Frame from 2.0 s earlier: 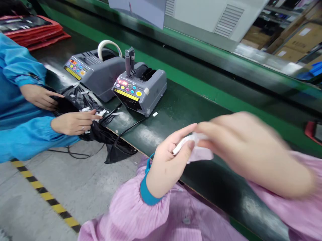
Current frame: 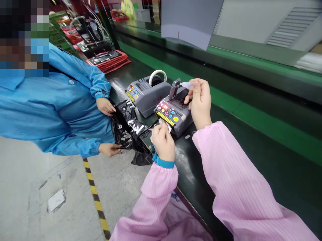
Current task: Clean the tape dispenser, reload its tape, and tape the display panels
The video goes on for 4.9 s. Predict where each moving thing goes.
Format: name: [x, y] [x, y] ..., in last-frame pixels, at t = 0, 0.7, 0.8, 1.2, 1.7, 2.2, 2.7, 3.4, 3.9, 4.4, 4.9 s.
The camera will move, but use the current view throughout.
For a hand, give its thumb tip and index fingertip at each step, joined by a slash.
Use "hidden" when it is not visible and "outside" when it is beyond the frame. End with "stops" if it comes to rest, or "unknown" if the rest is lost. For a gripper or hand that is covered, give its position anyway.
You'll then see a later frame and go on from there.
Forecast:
white cleaning cloth: [167, 126] [165, 120] [166, 121] [166, 124] [164, 122] [164, 124] [159, 134] [221, 194] outside outside outside
small clear dropper bottle: [188, 85] [188, 80] [188, 82] [188, 84] [190, 84] [189, 85] [192, 84] [260, 192] outside hidden hidden
left hand: [168, 127]/[170, 119] [165, 120]/[167, 120] [165, 121]/[168, 120] [172, 133]/[175, 124] [161, 128]/[164, 118] [173, 131]/[176, 124] [155, 135]/[162, 132] [219, 190]/[226, 180] outside outside outside
right hand: [199, 80]/[191, 83] [197, 75]/[191, 79] [198, 77]/[191, 82] [198, 80]/[192, 85] [197, 81]/[193, 86] [197, 80]/[192, 86] [200, 79]/[196, 85] [262, 198]/[251, 188] unknown

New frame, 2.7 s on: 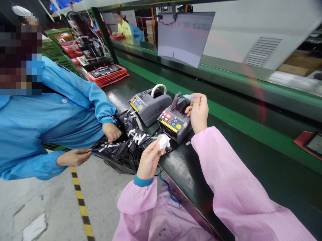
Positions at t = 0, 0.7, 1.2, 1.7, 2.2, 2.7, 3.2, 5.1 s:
white cleaning cloth: [164, 141] [226, 189] outside outside outside outside [282, 217] hidden
small clear dropper bottle: [190, 97] [255, 180] outside outside outside outside [289, 210] hidden
left hand: [160, 142]/[166, 139] [224, 184]/[228, 177] outside/[304, 238] outside outside outside [296, 216]/[275, 208] unknown
right hand: [196, 93]/[193, 98] [257, 184]/[248, 179] outside outside outside outside outside/[298, 183] outside

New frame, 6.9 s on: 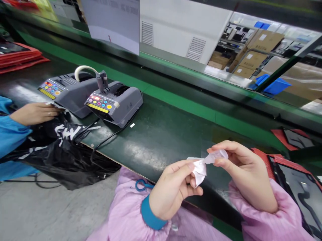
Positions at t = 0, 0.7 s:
white cleaning cloth: [198, 171] [173, 166]
small clear dropper bottle: [215, 157] [192, 158]
left hand: [199, 164]/[205, 165] [171, 159]/[176, 165]
right hand: [212, 158]/[213, 151] [189, 164]/[185, 156]

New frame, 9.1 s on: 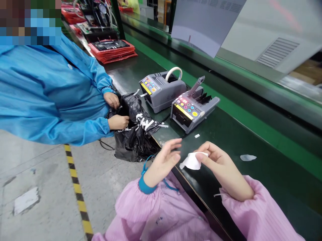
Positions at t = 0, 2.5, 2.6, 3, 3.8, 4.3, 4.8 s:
white cleaning cloth: [192, 161] [174, 114] [174, 115] [191, 103] [201, 105] [192, 102] [188, 106]
gray tape dispenser without tape roll: [194, 110] [192, 110] [196, 111] [208, 100] [207, 96] [202, 97] [199, 98]
left hand: [179, 155]/[180, 141] [173, 116]/[180, 115] [174, 115]/[181, 115] [189, 108]/[197, 101] [201, 107]/[207, 106] [188, 103]/[191, 98] [184, 103]/[188, 100]
right hand: [196, 154]/[199, 158] [191, 130]/[209, 109] [194, 119]/[213, 105] [220, 102]/[222, 87] [241, 76]/[234, 82] [235, 76]/[227, 82] [231, 79]/[226, 86]

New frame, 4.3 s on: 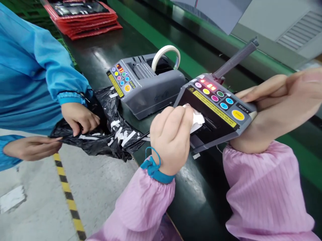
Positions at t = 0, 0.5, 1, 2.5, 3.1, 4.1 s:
white cleaning cloth: [196, 121] [189, 124] [193, 139] [176, 131] [161, 118] outside
gray tape dispenser without tape roll: [216, 112] [210, 113] [205, 114] [195, 117] [194, 114] [197, 118]
small white tape scrap: [196, 156] [196, 156] [196, 156] [196, 156] [196, 156] [133, 179]
left hand: [188, 122]/[195, 113] [181, 119]/[189, 112] [185, 140]/[196, 137] [183, 146]/[189, 142] [166, 127]/[172, 121] [114, 239]/[112, 231]
right hand: [321, 77]/[289, 91] [301, 84]/[280, 99] [281, 90]/[266, 101] [242, 100]/[239, 121] [235, 103]/[232, 124] [142, 169]/[142, 172]

